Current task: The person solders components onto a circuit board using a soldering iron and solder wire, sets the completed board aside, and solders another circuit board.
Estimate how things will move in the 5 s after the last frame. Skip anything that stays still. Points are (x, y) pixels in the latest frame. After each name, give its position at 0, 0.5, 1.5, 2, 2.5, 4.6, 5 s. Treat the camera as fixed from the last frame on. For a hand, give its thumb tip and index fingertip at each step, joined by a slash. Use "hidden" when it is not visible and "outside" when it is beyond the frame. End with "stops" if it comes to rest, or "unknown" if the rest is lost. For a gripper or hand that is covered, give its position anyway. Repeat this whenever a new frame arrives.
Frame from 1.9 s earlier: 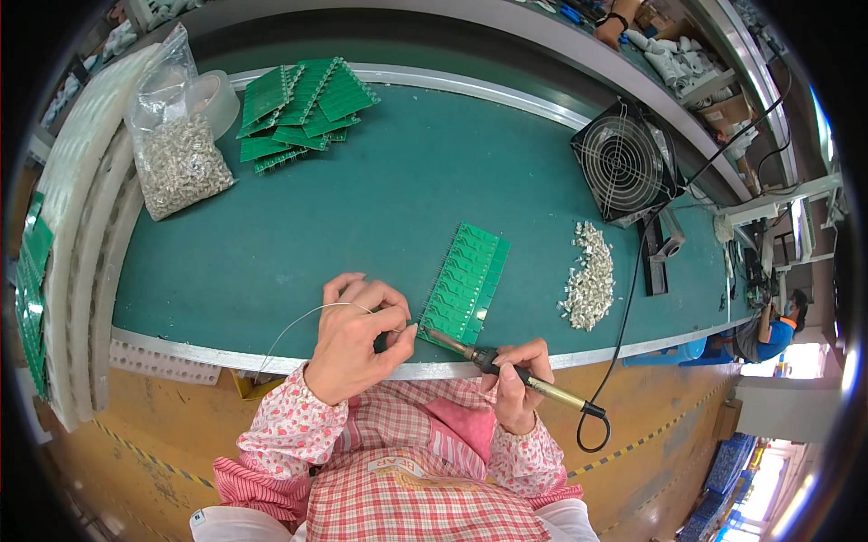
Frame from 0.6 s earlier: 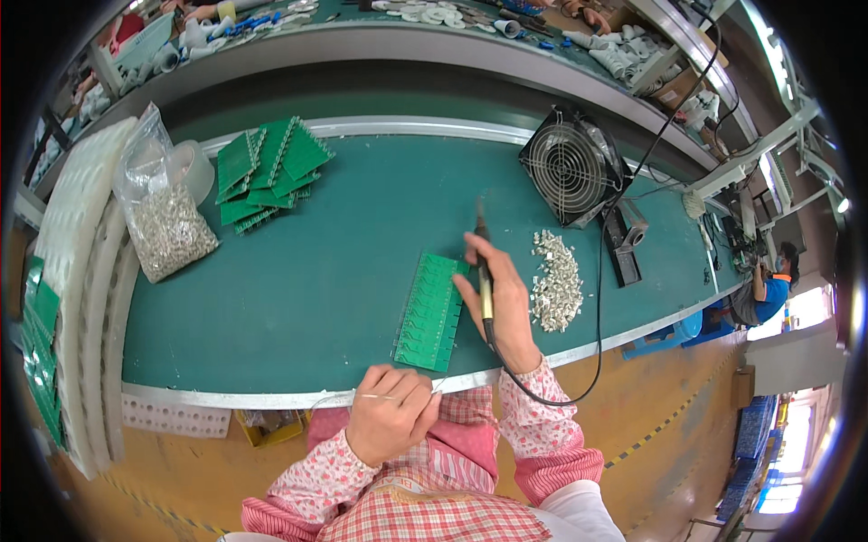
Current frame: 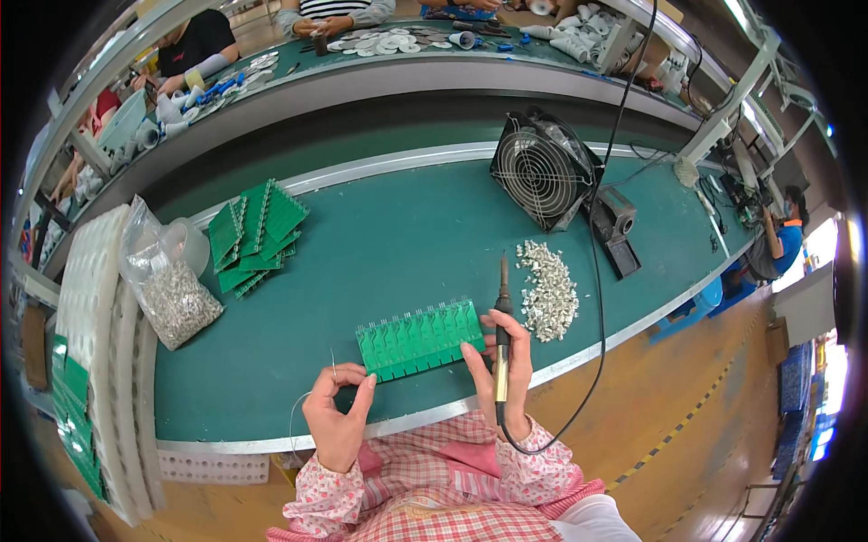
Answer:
soldering iron: (503, 339) (506, 340) (502, 337) (489, 340) (486, 339) (447, 327) (453, 340)
solder wire: (313, 392) (308, 380) (337, 382) (202, 454) hidden hidden hidden
green circuit board: (420, 339) (421, 338) (418, 349) (230, 380) hidden (220, 386) (220, 386)
green circuit board: (226, 230) (226, 230) (226, 230) (226, 230) (226, 228) (416, 323) (424, 328)
left hand: (371, 382)/(360, 382) (364, 375)/(350, 359) (370, 383)/(365, 375) (224, 422)/(221, 425) (236, 218)/(207, 231) unknown
right hand: (464, 348)/(493, 313) (464, 354)/(497, 317) (466, 346)/(490, 310) (463, 350)/(476, 318) (460, 349)/(471, 320) (420, 349)/(427, 305) (409, 359)/(424, 315)

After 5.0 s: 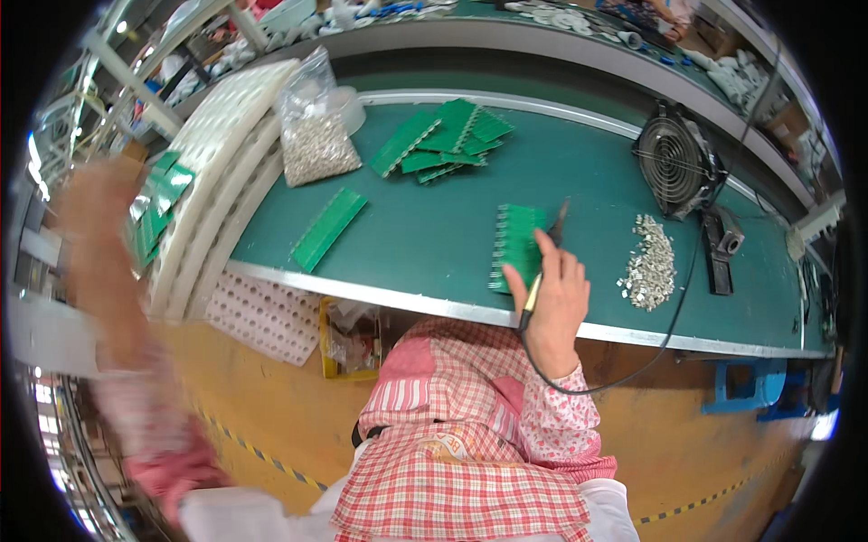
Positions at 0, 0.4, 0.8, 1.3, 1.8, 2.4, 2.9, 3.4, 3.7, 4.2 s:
soldering iron: (544, 264) (538, 306) (540, 292) (540, 273) (592, 278) (572, 270) stops
solder wire: hidden (458, 311) (385, 277) (306, 239) (425, 215) stops
green circuit board: (519, 248) (497, 256) (494, 258) (500, 267) stops
right hand: (496, 271)/(526, 229) (510, 323)/(520, 307) (510, 304)/(522, 292) (506, 295)/(519, 258) (573, 281)/(582, 265) (558, 261)/(566, 260) stops

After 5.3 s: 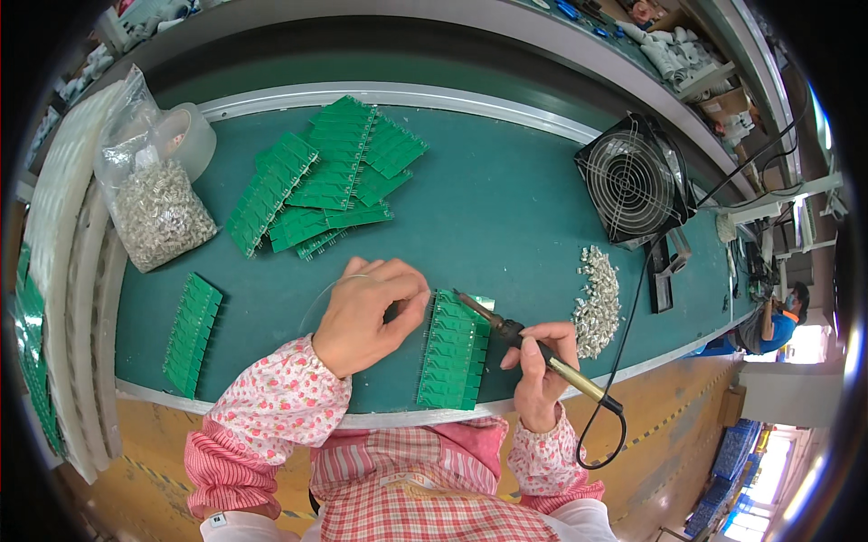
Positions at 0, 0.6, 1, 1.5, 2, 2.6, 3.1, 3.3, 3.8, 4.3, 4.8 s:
left hand: (419, 302)/(409, 307) (420, 302)/(410, 308) (417, 304)/(404, 310) (420, 315)/(401, 324) (419, 315)/(405, 322) (425, 318)/(416, 318) (418, 315)/(406, 320) (419, 314)/(407, 318) (423, 312)/(415, 314) (425, 311)/(416, 313) (416, 300)/(406, 304)

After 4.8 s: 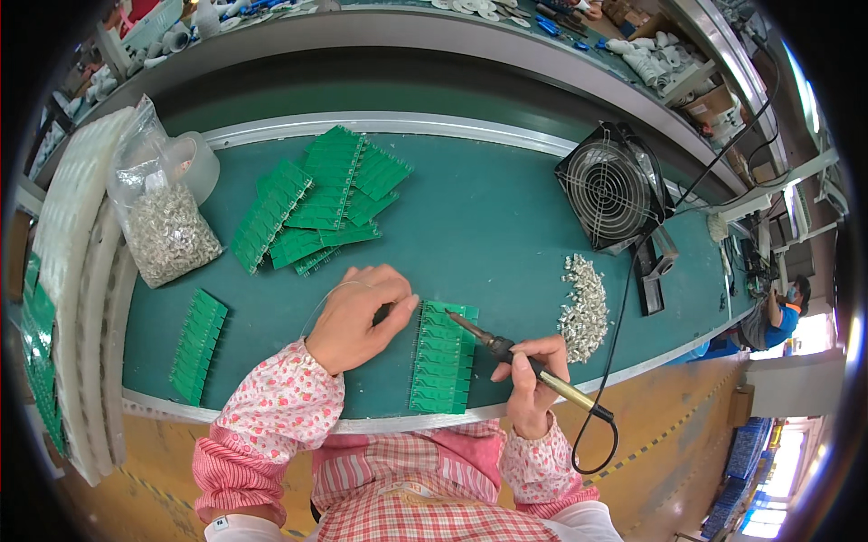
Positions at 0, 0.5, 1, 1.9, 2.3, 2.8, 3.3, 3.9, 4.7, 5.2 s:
soldering iron: (528, 362) (475, 377) (529, 373) (517, 362) (514, 366) (515, 366) (516, 363) (514, 366) (521, 374) (514, 378)
solder wire: (342, 283) (353, 389) (303, 349) (315, 339) stops
left hand: (407, 311)/(398, 316) (424, 399)/(414, 399) (398, 355)/(378, 362) (398, 347)/(381, 360) (400, 344)/(385, 357) (397, 344)/(384, 357) (401, 342)/(388, 354) (400, 341)/(389, 351) (398, 343)/(383, 356) (399, 353)/(380, 366)
right hand: (509, 356)/(516, 351) (452, 400)/(451, 384) (495, 379)/(495, 368) (509, 350)/(508, 351) (501, 356)/(505, 353) (503, 356)/(506, 353) (505, 352)/(506, 348) (501, 359)/(502, 354) (513, 367)/(514, 363) (510, 369)/(508, 365)

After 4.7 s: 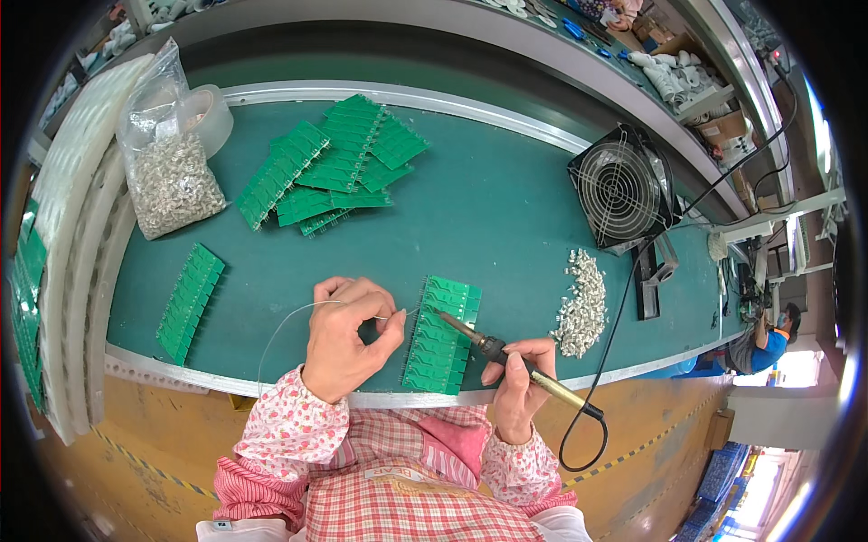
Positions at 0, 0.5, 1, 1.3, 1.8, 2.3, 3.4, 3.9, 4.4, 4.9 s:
left hand: (397, 317)/(381, 329) (398, 327)/(377, 340) (400, 328)/(382, 338) (401, 326)/(385, 335) (399, 322)/(383, 336) (401, 323)/(385, 335) (398, 323)/(382, 335) (402, 335)/(382, 345) stops

